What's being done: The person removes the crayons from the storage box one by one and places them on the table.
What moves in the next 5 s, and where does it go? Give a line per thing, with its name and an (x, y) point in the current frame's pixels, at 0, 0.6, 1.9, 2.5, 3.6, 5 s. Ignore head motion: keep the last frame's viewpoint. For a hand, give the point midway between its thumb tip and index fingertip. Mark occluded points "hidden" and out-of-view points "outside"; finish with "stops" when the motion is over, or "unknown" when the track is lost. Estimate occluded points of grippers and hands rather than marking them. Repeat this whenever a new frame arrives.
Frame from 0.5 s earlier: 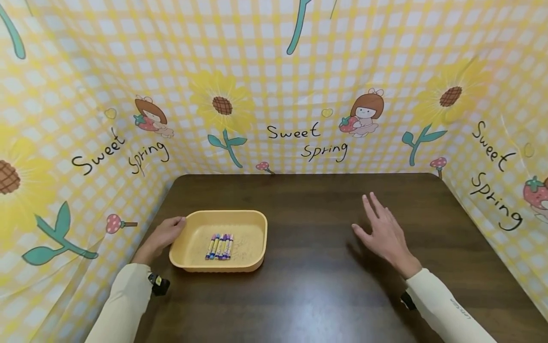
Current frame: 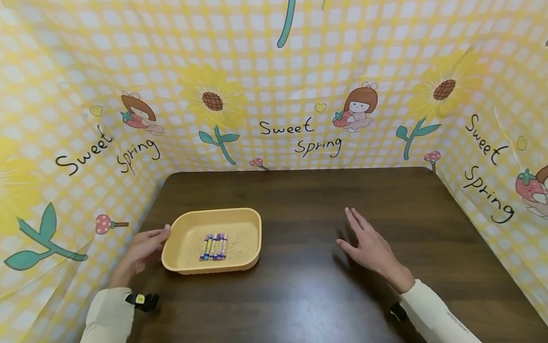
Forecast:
yellow plastic storage box: (212, 241) (246, 241) (301, 244) stops
pale peach crayon: (224, 247) (224, 247) (224, 247) (224, 247) (306, 252) (320, 245)
left hand: (167, 229) (199, 233) (249, 233) stops
right hand: (332, 223) (334, 228) (320, 221) (301, 241) (293, 243) (308, 235)

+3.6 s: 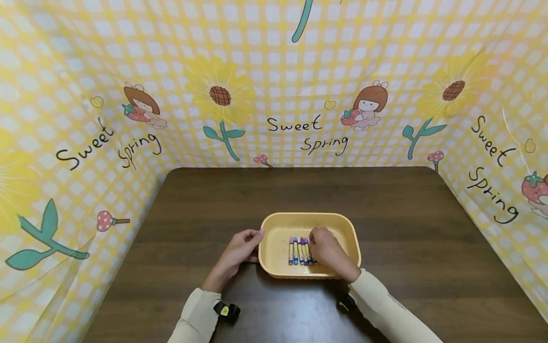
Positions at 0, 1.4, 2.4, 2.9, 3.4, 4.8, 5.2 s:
pale peach crayon: (313, 251) (333, 243) (410, 237) (412, 243) (413, 241) (410, 246) (410, 246)
right hand: (300, 241) (316, 234) (393, 230) (396, 236) (400, 234) (299, 246) (300, 247)

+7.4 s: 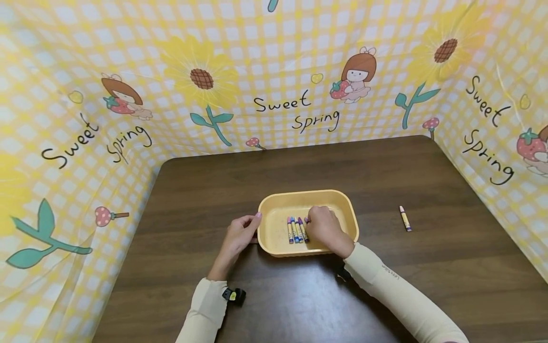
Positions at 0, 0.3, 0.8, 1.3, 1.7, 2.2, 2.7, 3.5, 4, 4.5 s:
light purple crayon: (309, 227) (309, 226) (314, 225) (323, 213) (373, 204) (419, 211) (414, 214) (412, 218) stops
right hand: (304, 225) (305, 227) (302, 222) (312, 207) (364, 199) (407, 204) (399, 209) (366, 187) (299, 220) (293, 226)

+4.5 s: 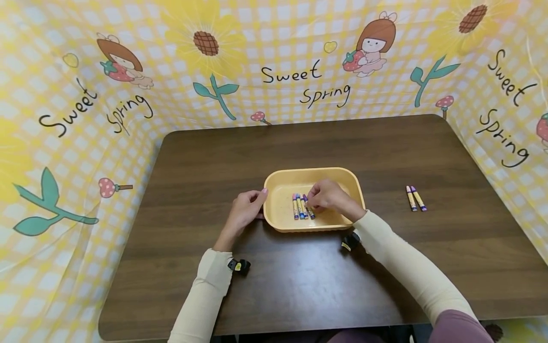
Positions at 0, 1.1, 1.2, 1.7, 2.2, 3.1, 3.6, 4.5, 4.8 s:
dark purple crayon: (309, 207) (306, 210) (306, 210) (309, 209) (312, 207) (341, 193) (399, 184) (423, 196) (425, 198)
right hand: (298, 205) (298, 209) (297, 209) (300, 208) (301, 204) (329, 186) (388, 180) (408, 190) (410, 192)

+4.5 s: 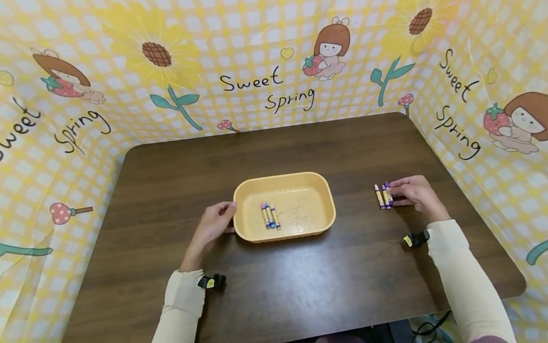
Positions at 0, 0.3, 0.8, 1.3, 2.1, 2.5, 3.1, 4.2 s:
right hand: (376, 189) (378, 190) (377, 194) (372, 177) (282, 185) (266, 201) (261, 215) (262, 216)

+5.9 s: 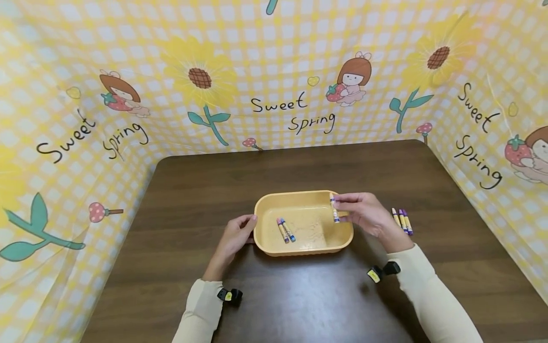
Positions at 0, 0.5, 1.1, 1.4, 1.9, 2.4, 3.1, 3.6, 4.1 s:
white crayon: (335, 209) (382, 202) (420, 211) (419, 217) (415, 220) stops
right hand: (323, 203) (373, 197) (408, 207) (402, 211) (400, 214) (402, 208) (359, 183) (314, 188) (283, 209)

